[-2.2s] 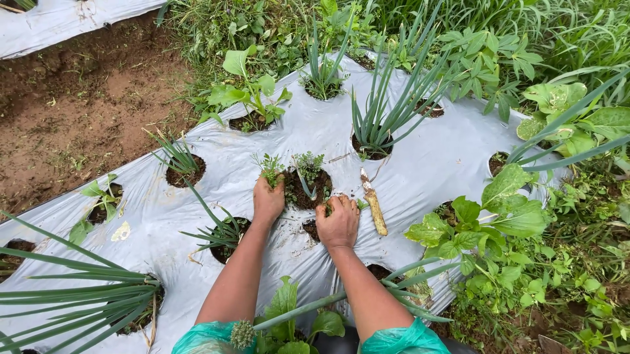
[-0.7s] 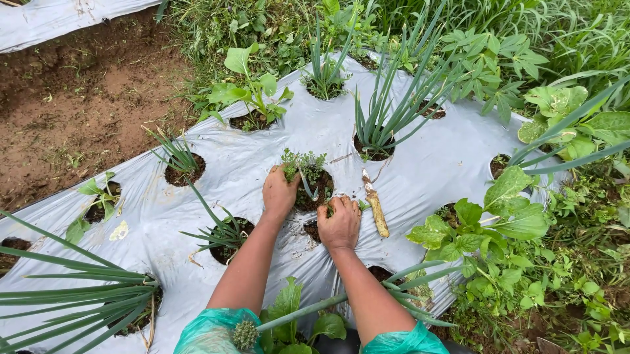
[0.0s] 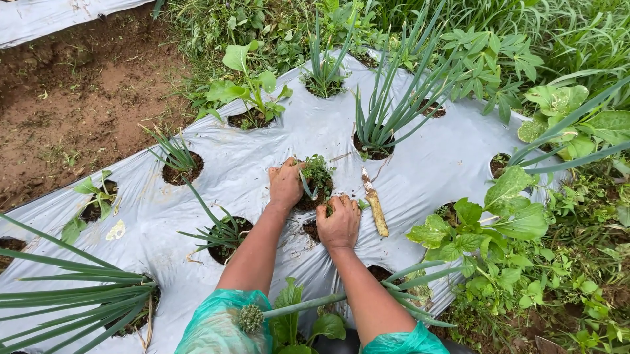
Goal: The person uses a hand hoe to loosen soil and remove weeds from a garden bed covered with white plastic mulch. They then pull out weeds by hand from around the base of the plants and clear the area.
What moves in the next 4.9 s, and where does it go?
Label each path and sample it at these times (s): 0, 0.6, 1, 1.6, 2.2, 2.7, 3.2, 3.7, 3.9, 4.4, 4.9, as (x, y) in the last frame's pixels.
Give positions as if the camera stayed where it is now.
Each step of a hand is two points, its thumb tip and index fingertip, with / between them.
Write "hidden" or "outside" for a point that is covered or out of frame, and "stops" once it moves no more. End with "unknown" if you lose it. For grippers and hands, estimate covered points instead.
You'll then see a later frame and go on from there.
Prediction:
bunch of green weeds: (300, 169) (302, 169) (299, 172) (286, 180) (283, 163) (295, 183) (278, 161) (294, 182) (280, 164) (270, 187) (275, 202)
left hand: (311, 181)/(305, 174) (302, 179)/(304, 173) (299, 185)/(300, 183) (294, 197)/(295, 195) (298, 178)/(290, 183) (290, 193)/(290, 181) (291, 178)/(286, 171) (291, 196)/(286, 194) (293, 180)/(288, 188) (278, 204)/(263, 190) (279, 212)/(273, 202)
right hand: (324, 208)/(331, 211) (323, 207)/(330, 211) (324, 207)/(330, 211) (324, 207)/(330, 210) (324, 208)/(330, 211) (324, 208)/(331, 210) (325, 208)/(331, 211) (325, 208)/(331, 211) (325, 208)/(331, 211) (327, 207)/(330, 210) (341, 205)/(341, 196)

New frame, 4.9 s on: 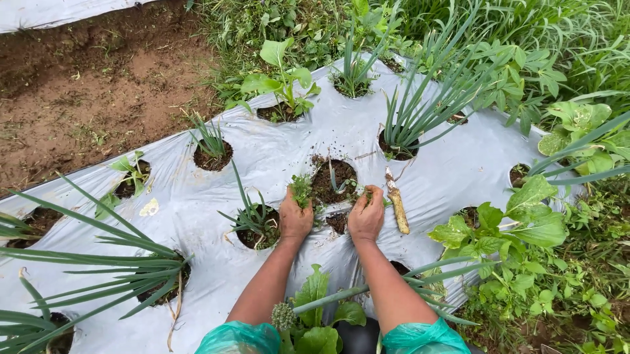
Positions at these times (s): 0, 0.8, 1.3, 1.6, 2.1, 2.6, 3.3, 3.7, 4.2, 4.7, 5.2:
bunch of green weeds: (301, 191) (315, 180) (311, 178) (295, 182) (329, 210) (321, 223) (302, 229) (329, 223) stops
left hand: (306, 200)/(299, 191) (319, 195)/(311, 191) (316, 194)/(307, 187) (313, 189)/(293, 189) (329, 191)/(313, 201) (321, 237)/(316, 220) (239, 257)/(235, 247) (240, 257)/(230, 243) stops
right hand: (365, 198)/(366, 189) (348, 204)/(350, 212) (348, 207)/(352, 211) (356, 201)/(355, 207) (354, 207)/(348, 210) (328, 244)/(322, 214) (309, 231)/(301, 219) (266, 240)/(274, 223) (263, 241)/(271, 235) (277, 241)/(282, 239) (268, 231)/(272, 234)

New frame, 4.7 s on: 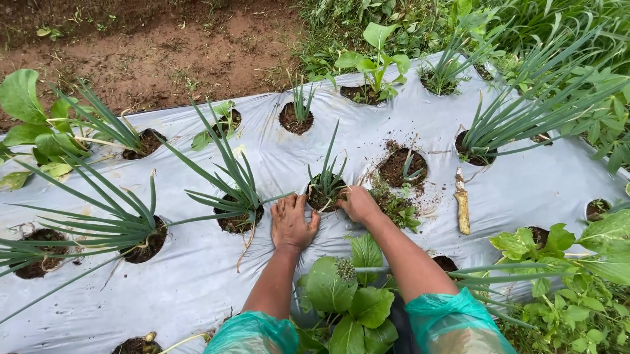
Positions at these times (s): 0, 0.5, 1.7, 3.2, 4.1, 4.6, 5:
bunch of green weeds: (396, 206) (396, 206) (396, 206) (396, 206) (396, 206) (396, 206) (369, 218)
right hand: (340, 212)/(344, 212) (340, 200)/(341, 203) (339, 183)/(339, 180) (325, 181)/(326, 178) (348, 180)/(346, 178) (374, 168)/(367, 161) (360, 200)/(368, 185)

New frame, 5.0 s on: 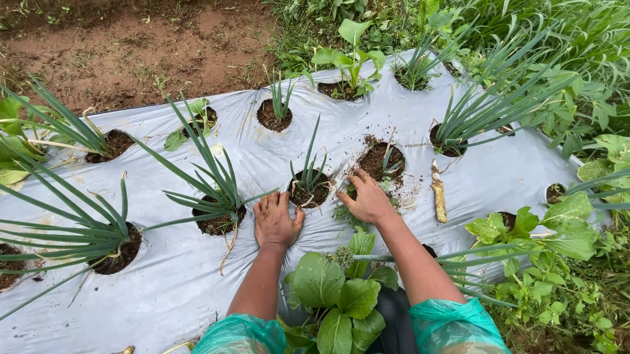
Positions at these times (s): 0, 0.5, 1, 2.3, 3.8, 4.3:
bunch of green weeds: (350, 210) (388, 220) (403, 215) (554, 244) outside outside
left hand: (297, 212)/(287, 198) (301, 212)/(297, 205) (342, 226)/(344, 213) (357, 203)/(359, 194) (528, 196)/(522, 183) outside
right hand: (340, 194)/(348, 179) (360, 203)/(362, 189) (350, 218)/(363, 190) (419, 200)/(427, 187) (515, 208)/(527, 192) outside

